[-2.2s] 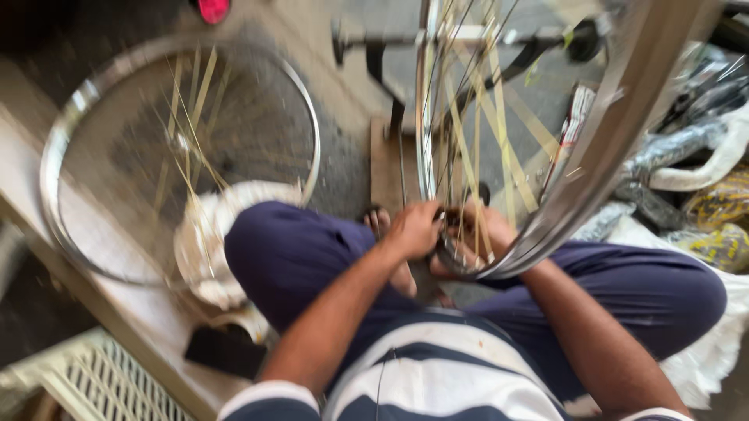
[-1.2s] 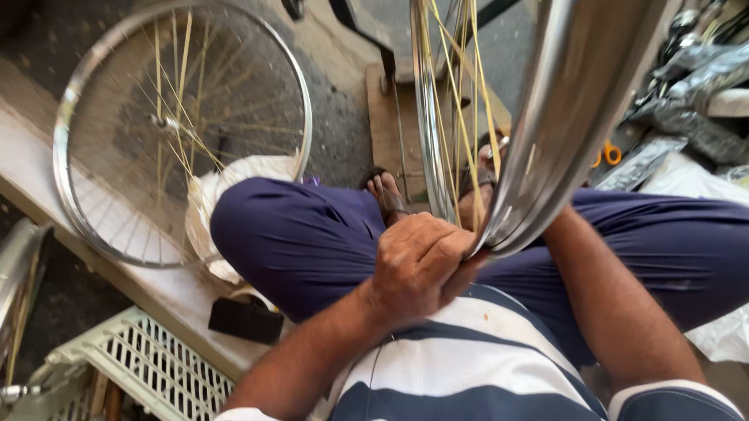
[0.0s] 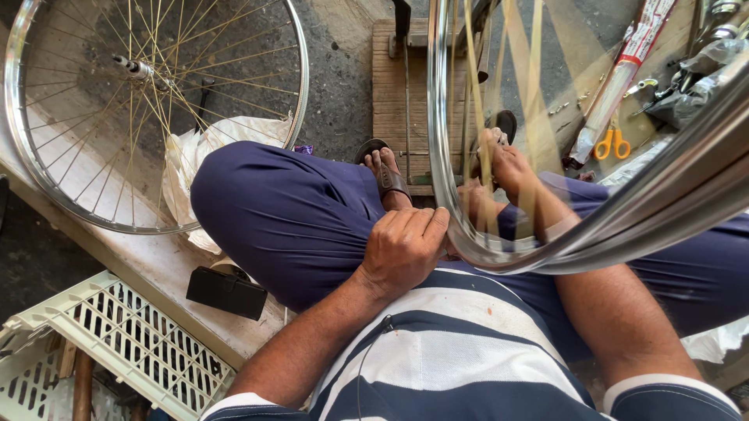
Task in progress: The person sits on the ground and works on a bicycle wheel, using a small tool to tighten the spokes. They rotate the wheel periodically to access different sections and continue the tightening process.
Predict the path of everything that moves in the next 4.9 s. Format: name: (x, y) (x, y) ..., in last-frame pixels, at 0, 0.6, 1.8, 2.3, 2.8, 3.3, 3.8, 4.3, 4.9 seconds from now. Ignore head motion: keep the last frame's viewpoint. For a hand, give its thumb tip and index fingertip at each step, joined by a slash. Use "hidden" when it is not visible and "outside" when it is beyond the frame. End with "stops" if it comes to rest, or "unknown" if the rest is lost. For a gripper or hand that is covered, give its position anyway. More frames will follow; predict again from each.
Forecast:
silver bicycle wheel with gold spokes: (562, 123) (564, 131) (541, 123) (564, 115) (569, 113) (564, 78) (564, 72) (564, 87) (576, 92)
small round metal spoke wrench: (496, 140) (489, 164) (503, 135) (466, 161) (462, 169) (479, 184) (465, 186) (470, 188) (471, 161)
left hand: (439, 225)/(440, 207) (468, 239)/(450, 215) (469, 270)/(462, 227) (466, 132)/(457, 136) (475, 147)/(468, 142) (487, 174)/(465, 152) (485, 192)/(472, 151) (454, 193)/(462, 181) (471, 139)/(468, 126)
right hand: (487, 149)/(473, 153) (495, 131)/(478, 156) (501, 133)/(501, 123) (469, 172)/(463, 152) (463, 177)/(459, 153) (461, 216)/(456, 204) (478, 219)/(477, 188) (481, 200)/(475, 182) (487, 179)/(474, 167)

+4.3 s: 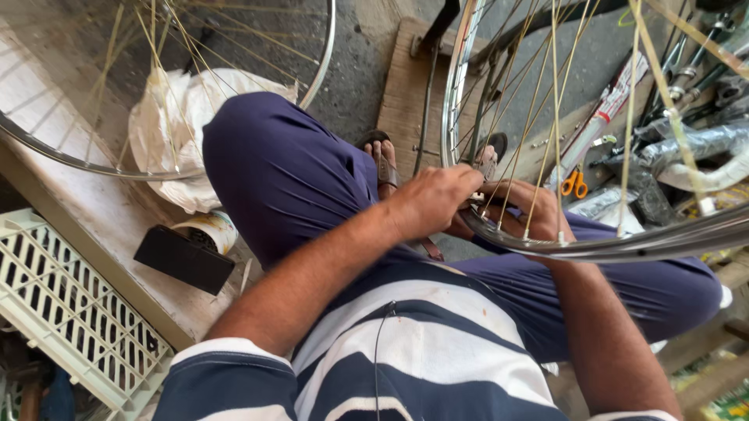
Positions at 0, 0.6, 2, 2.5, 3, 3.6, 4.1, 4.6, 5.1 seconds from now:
silver bicycle wheel with gold spokes: (585, 123) (588, 131) (586, 131) (592, 127) (597, 132) (584, 139) (582, 141) (581, 135) (591, 135)
small round metal spoke wrench: (477, 195) (476, 173) (486, 197) (505, 207) (491, 197) (484, 164) (484, 157) (479, 162) (488, 188)
left hand: (462, 197)/(471, 187) (487, 150)/(485, 138) (493, 204)/(500, 193) (511, 218)/(524, 203) (485, 146)/(479, 135) (491, 143)/(481, 138) (487, 148)/(483, 145) (487, 148)/(485, 142) (487, 197)/(502, 186)
right hand: (484, 208)/(482, 191) (487, 193)/(478, 179) (491, 235)/(494, 223) (502, 242)/(505, 233) (502, 189)/(493, 181) (500, 169)/(495, 163) (483, 174)/(479, 158) (474, 172)/(481, 166) (510, 189)/(513, 183)

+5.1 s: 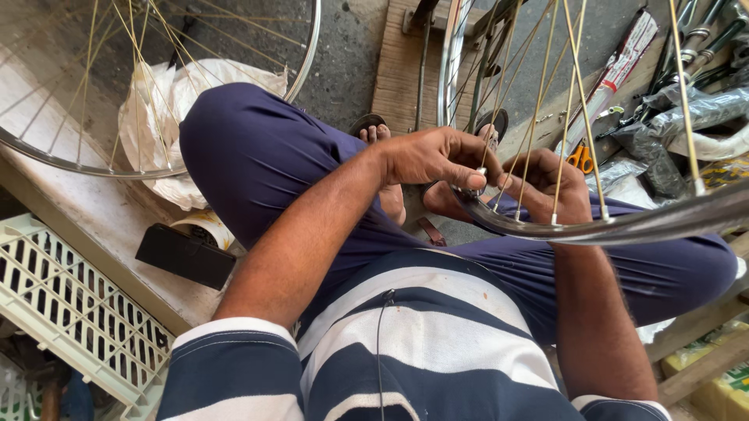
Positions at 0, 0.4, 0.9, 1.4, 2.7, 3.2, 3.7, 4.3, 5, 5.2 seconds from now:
silver bicycle wheel with gold spokes: (585, 117) (581, 108) (605, 122) (588, 130) (579, 120) (590, 120) (590, 118) (597, 110) stops
small round metal spoke wrench: (480, 178) (466, 163) (480, 158) (493, 154) (484, 156) (483, 149) (486, 149) (491, 169) (486, 173) (490, 180)
left hand: (479, 188)/(495, 175) (474, 171)/(456, 146) (618, 252)/(599, 196) (451, 211)/(451, 204) (486, 117)/(471, 117) (494, 125)/(487, 124) (497, 127)/(484, 130) (505, 179)/(490, 144) (483, 178)/(475, 172) (479, 177)/(485, 171)
right hand: (504, 176)/(507, 171) (472, 163)/(470, 153) (460, 173)/(465, 165) (507, 153)/(500, 148) (481, 156)/(479, 142) (479, 158)/(475, 144) (481, 164)/(477, 143) (483, 206)/(486, 194) (497, 188)/(495, 159) (497, 193)/(497, 169)

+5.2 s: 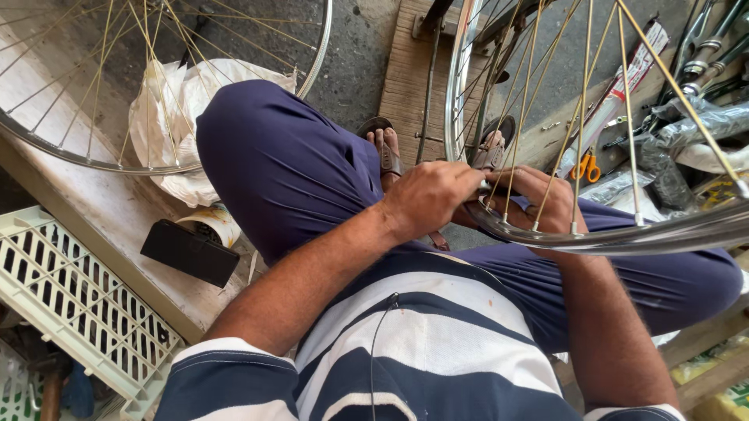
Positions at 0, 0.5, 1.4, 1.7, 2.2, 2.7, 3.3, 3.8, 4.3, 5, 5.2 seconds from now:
small round metal spoke wrench: (483, 186) (503, 185) (481, 162) (487, 171) (498, 194) (482, 189) (483, 168) (483, 168) (480, 171) (492, 179) (488, 184)
left hand: (473, 182)/(479, 177) (473, 99)/(468, 98) (487, 169)/(492, 149) (499, 167)/(483, 137) (497, 181)/(505, 176) (469, 173)/(468, 172) (481, 155)/(482, 149) (487, 182)/(484, 156) (488, 167)/(492, 153) (497, 169)/(488, 151) (490, 187)/(510, 166)
right hand: (490, 199)/(490, 176) (500, 200)/(503, 183) (488, 182)/(486, 161) (481, 200)/(483, 188) (504, 224)/(505, 218) (490, 220)/(494, 201) (509, 223)/(509, 221) (511, 223)/(513, 224) (515, 224)/(519, 222) (496, 219)/(499, 208) (512, 226)/(511, 226)

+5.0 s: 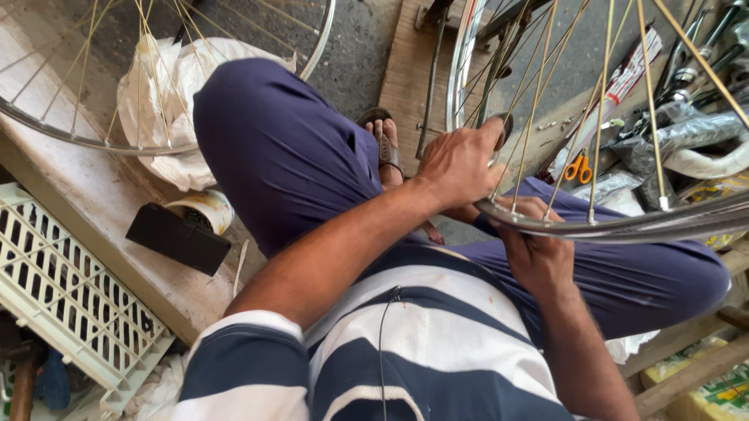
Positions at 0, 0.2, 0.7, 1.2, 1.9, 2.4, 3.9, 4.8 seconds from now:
silver bicycle wheel with gold spokes: (591, 117) (591, 116) (595, 108) (605, 107) (599, 122) (585, 130) (629, 54) (560, 56)
small round metal spoke wrench: (491, 175) (492, 180) (494, 173) (496, 185) (494, 183) (489, 186) (474, 185) hidden
left hand: (497, 166)/(489, 147) (495, 183)/(514, 162) (506, 184)/(512, 164) (511, 191)/(495, 155) (487, 143)/(482, 126) (484, 125)/(482, 106) (487, 195)/(473, 181) (444, 173)/(472, 159)
right hand: (496, 216)/(500, 205) (513, 222)/(513, 222) (526, 231)/(523, 232) (515, 226)/(514, 226) (507, 180)/(502, 171) (496, 178)/(488, 180) (491, 236)/(493, 216) (449, 214)/(451, 178)

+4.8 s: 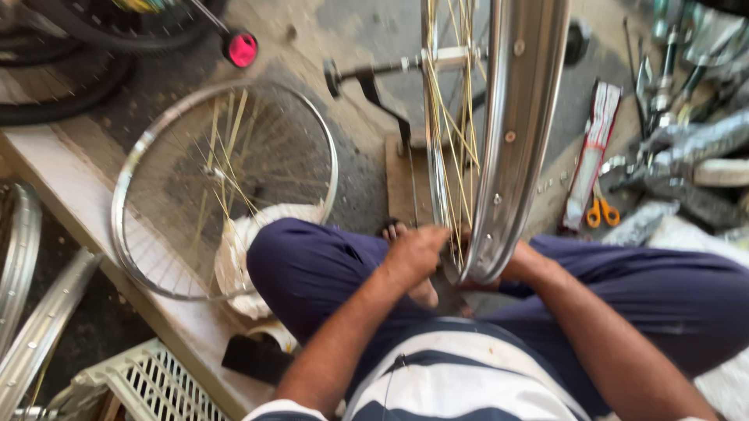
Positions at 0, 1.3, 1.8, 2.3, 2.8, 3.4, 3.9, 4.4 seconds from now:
silver bicycle wheel with gold spokes: (491, 129) (522, 196) (518, 195) (518, 197) (504, 184) (543, 171) (541, 166) (537, 161)
small round metal spoke wrench: hidden (493, 210) (491, 217) (492, 214) (475, 211) (470, 215) (466, 215) (472, 226)
left hand: (428, 242)/(444, 226) (439, 276)/(440, 260) (453, 296)/(445, 280) (453, 292)/(446, 275) (438, 244)/(434, 239) (469, 185)/(453, 156) (470, 186)/(453, 157) (477, 231)/(470, 212)
right hand: (465, 275)/(457, 243) (505, 203)/(497, 197) (487, 213)/(488, 208) (483, 214)/(483, 208) (478, 213)/(477, 199) (472, 222)/(468, 206) (461, 228)/(467, 212) (480, 255)/(478, 243)

